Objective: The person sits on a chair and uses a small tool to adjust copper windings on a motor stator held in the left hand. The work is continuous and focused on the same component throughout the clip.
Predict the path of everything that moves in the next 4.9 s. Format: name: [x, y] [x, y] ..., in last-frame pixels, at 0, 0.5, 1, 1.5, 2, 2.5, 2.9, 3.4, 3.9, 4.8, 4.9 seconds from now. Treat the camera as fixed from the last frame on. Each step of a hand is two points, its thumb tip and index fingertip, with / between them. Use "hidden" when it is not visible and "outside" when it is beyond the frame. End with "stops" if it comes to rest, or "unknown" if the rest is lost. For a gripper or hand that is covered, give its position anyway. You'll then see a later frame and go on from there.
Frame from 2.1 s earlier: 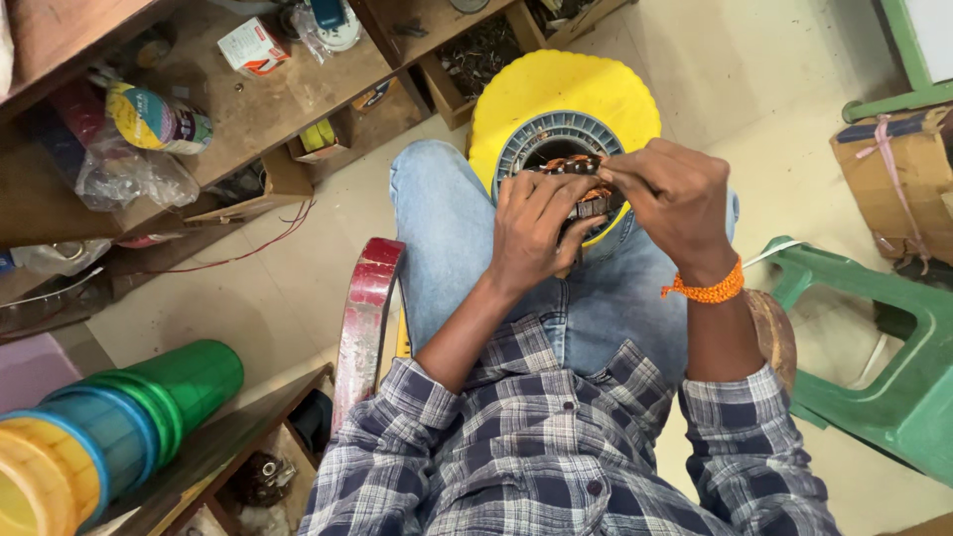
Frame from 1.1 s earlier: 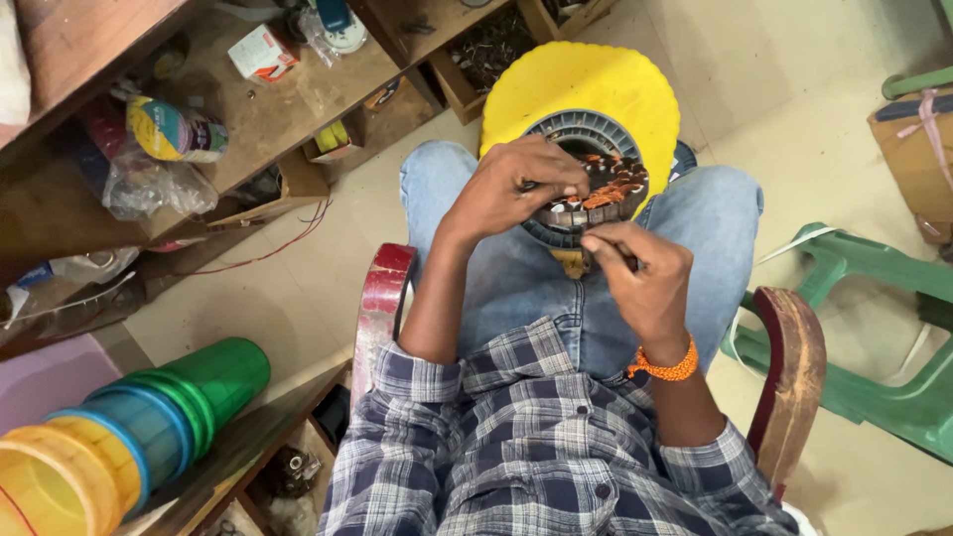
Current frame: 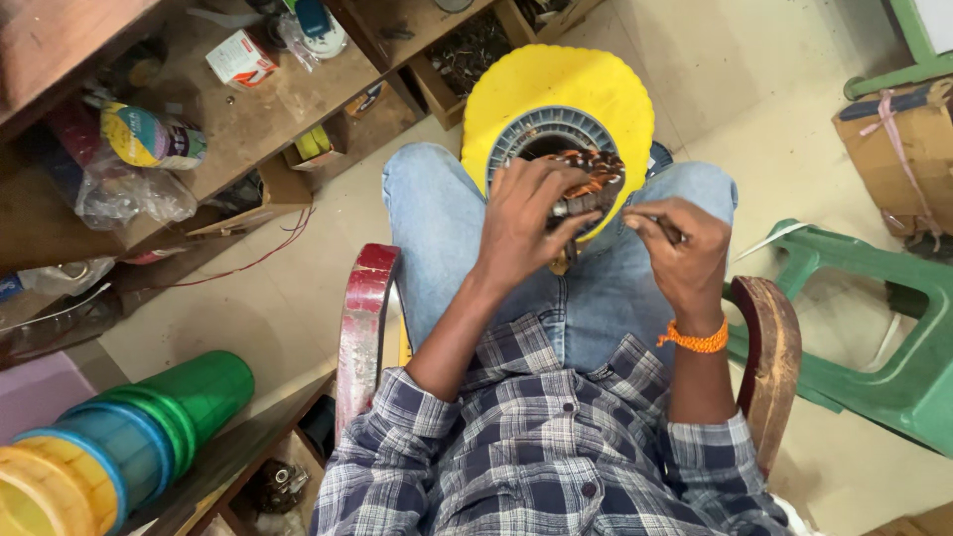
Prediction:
small dark winding tool: [664, 226] [623, 181] [633, 160] [610, 238] [598, 244] [659, 218] [634, 176] [633, 159] [605, 243] [657, 211] [650, 204]
left hand: [590, 220]/[579, 176] [581, 218]/[577, 177] [593, 170]/[593, 157] [559, 188]/[568, 178] [570, 218]/[569, 168] [590, 220]/[581, 176] [595, 213]/[580, 174] [591, 167]/[590, 165] [557, 183]/[564, 177] [582, 218]/[578, 178] [585, 217]/[581, 179]
right hand: [630, 218]/[633, 210] [594, 177]/[609, 174] [587, 156]/[613, 149] [577, 228]/[585, 219] [581, 232]/[578, 222] [631, 202]/[637, 197] [602, 168]/[604, 158] [597, 156]/[614, 151] [574, 229]/[579, 223] [629, 198]/[633, 187] [624, 192]/[624, 183]

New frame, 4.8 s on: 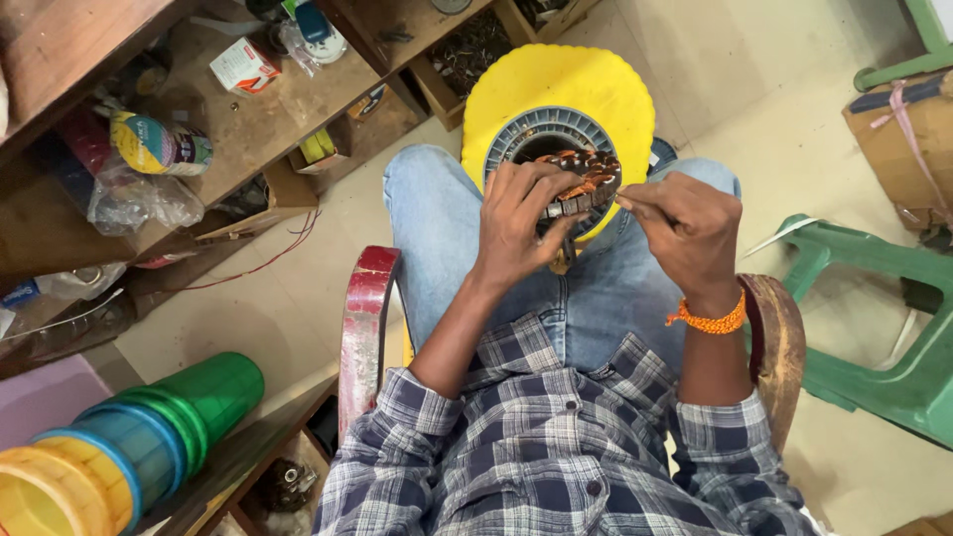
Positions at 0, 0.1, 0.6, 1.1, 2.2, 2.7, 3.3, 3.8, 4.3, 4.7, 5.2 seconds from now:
small dark winding tool: [652, 210] [644, 204] [631, 189] [637, 143] [619, 249] [641, 207] [614, 175] [625, 160] [629, 235] [598, 250] [623, 247]
left hand: [578, 218]/[572, 178] [580, 217]/[574, 179] [574, 214]/[572, 176] [592, 179]/[587, 150] [586, 224]/[562, 176] [585, 217]/[578, 177] [578, 214]/[574, 172] [581, 172]/[587, 165] [553, 188]/[558, 178] [554, 187]/[562, 174] [587, 223]/[582, 175]
right hand: [625, 198]/[628, 187] [618, 192]/[618, 182] [603, 180]/[604, 168] [597, 136]/[612, 127] [600, 237]/[592, 229] [613, 198]/[621, 191] [592, 169]/[598, 166] [583, 154]/[603, 153] [589, 224]/[600, 214] [574, 231]/[570, 217] [607, 232]/[604, 217]

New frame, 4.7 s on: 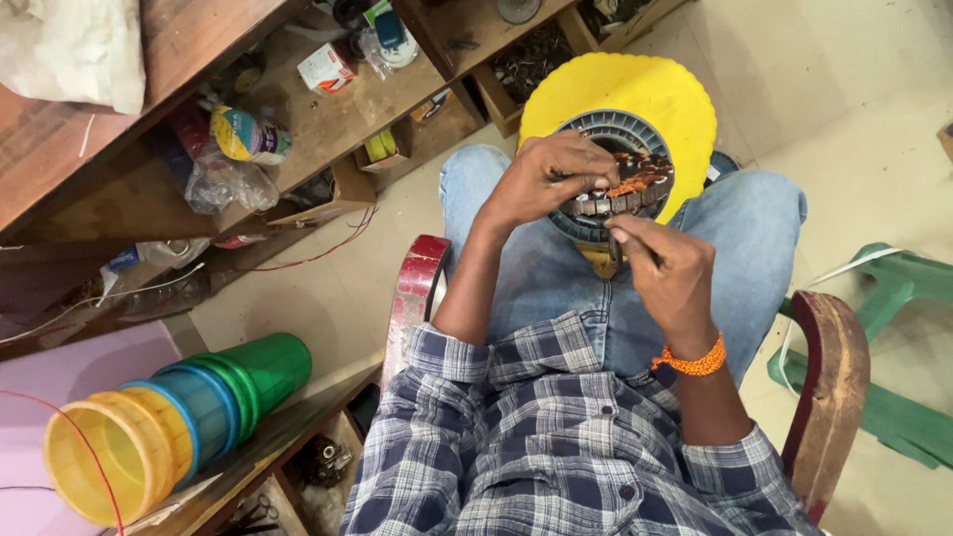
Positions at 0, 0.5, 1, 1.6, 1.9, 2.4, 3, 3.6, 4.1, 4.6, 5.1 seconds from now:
small dark winding tool: [643, 249] [671, 250] [676, 186] [678, 160] [668, 191] [641, 248] [725, 231] [673, 174] [675, 151] [648, 232] [650, 252]
left hand: [604, 185]/[613, 173] [635, 221]/[632, 174] [632, 218]/[626, 178] [629, 169]/[636, 159] [604, 179]/[618, 176] [600, 188]/[612, 176] [637, 217]/[629, 172] [637, 216]/[627, 171] [638, 170]/[635, 147] [601, 181]/[607, 174] [624, 230]/[632, 176]
right hand: [620, 229]/[618, 215] [655, 234]/[653, 219] [649, 174]/[655, 169] [630, 158]/[647, 150] [630, 177]/[642, 174] [615, 231]/[621, 231] [689, 214]/[697, 207] [644, 163]/[646, 158] [633, 150]/[650, 142] [614, 219]/[625, 215] [632, 236]/[629, 234]

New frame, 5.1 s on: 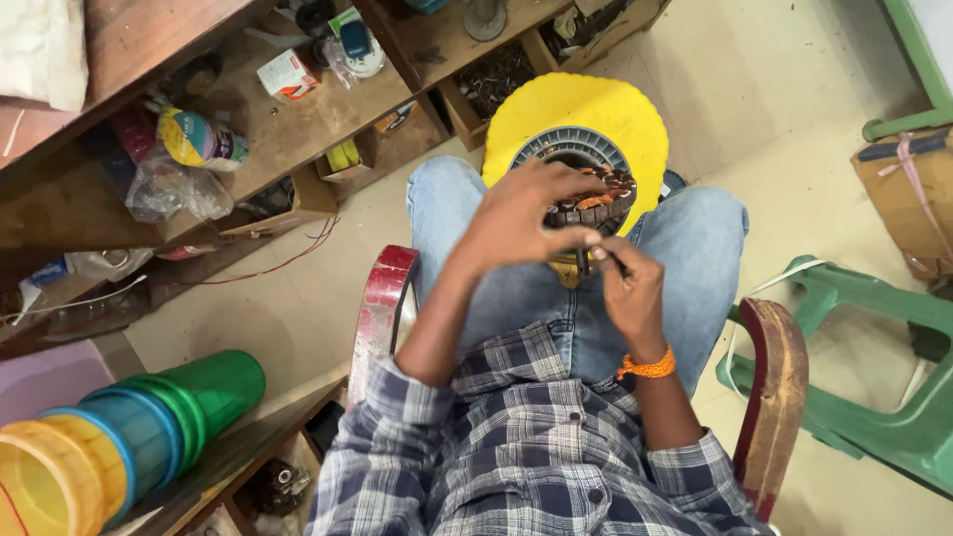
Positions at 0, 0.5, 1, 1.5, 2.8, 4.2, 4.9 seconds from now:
small dark winding tool: [615, 262] [653, 210] [640, 206] [633, 199] [604, 262] [635, 174] [611, 258]
left hand: [592, 239]/[599, 188] [577, 230]/[587, 185] [578, 229]/[587, 179] [580, 231]/[584, 179] [574, 202]/[584, 188] [600, 186]/[599, 167] [571, 205]/[577, 184]
right hand: [598, 246]/[595, 244] [624, 203]/[629, 194] [614, 197]/[622, 193] [607, 192]/[612, 188] [581, 252]/[586, 251] [599, 163]/[607, 157] [588, 244]/[594, 249]

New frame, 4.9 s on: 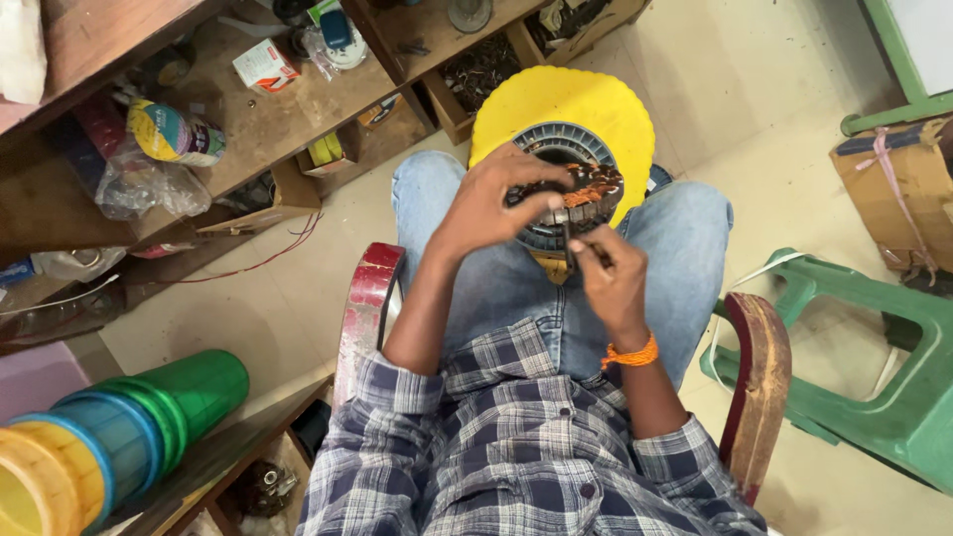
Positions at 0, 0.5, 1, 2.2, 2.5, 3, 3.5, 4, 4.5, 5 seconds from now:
small dark winding tool: [599, 255] [654, 238] [628, 202] [617, 217] [594, 250] [651, 240] [625, 200] [616, 165] [621, 181] [589, 257]
left hand: [559, 202]/[565, 181] [587, 228]/[581, 181] [584, 223]/[575, 175] [558, 191]/[563, 184] [556, 196]/[564, 185] [593, 228]/[585, 183] [586, 226]/[580, 182] [577, 176]/[577, 150] [577, 179]/[587, 171] [555, 193]/[563, 187]
right hand: [575, 241]/[582, 246] [625, 228]/[628, 218] [594, 197]/[599, 186] [584, 205]/[597, 200] [566, 236]/[573, 232] [624, 229]/[624, 228] [597, 188]/[601, 183] [590, 155]/[592, 151] [585, 171]/[597, 166] [564, 246]/[570, 242]

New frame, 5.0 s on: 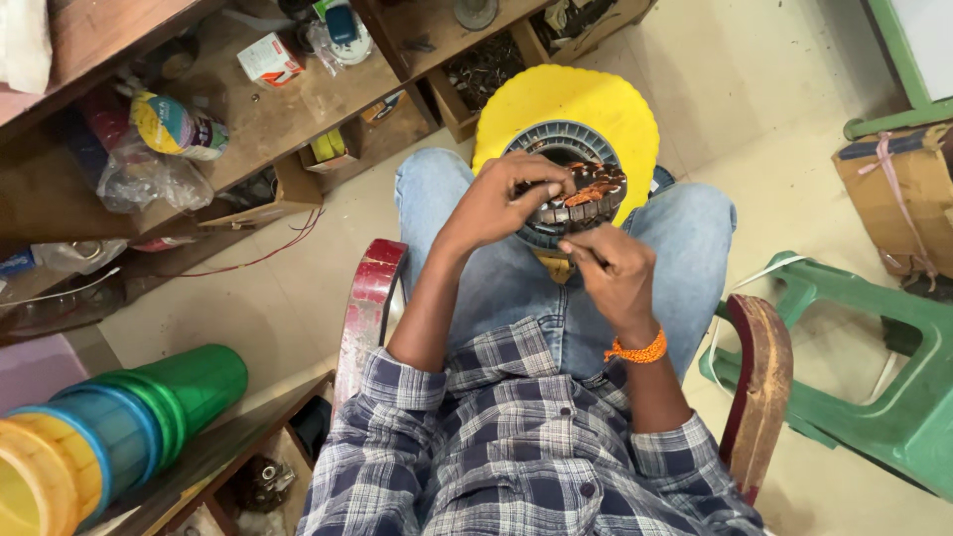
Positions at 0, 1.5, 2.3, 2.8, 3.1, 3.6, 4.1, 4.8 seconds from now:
small dark winding tool: [593, 256] [630, 173] [605, 245] [632, 245] [679, 228] [630, 173] [624, 192] [606, 242]
left hand: [560, 192]/[569, 185] [603, 185]/[593, 157] [554, 192]/[564, 189] [590, 234]/[583, 189] [592, 225]/[583, 182] [598, 224]/[587, 181] [579, 189]/[587, 180] [555, 200]/[570, 189]
right hand: [568, 245]/[574, 241] [591, 165]/[602, 163] [571, 228]/[580, 224] [607, 235]/[612, 237] [644, 210]/[657, 212] [600, 164]/[610, 163] [590, 183]/[603, 178] [581, 229]/[587, 238]

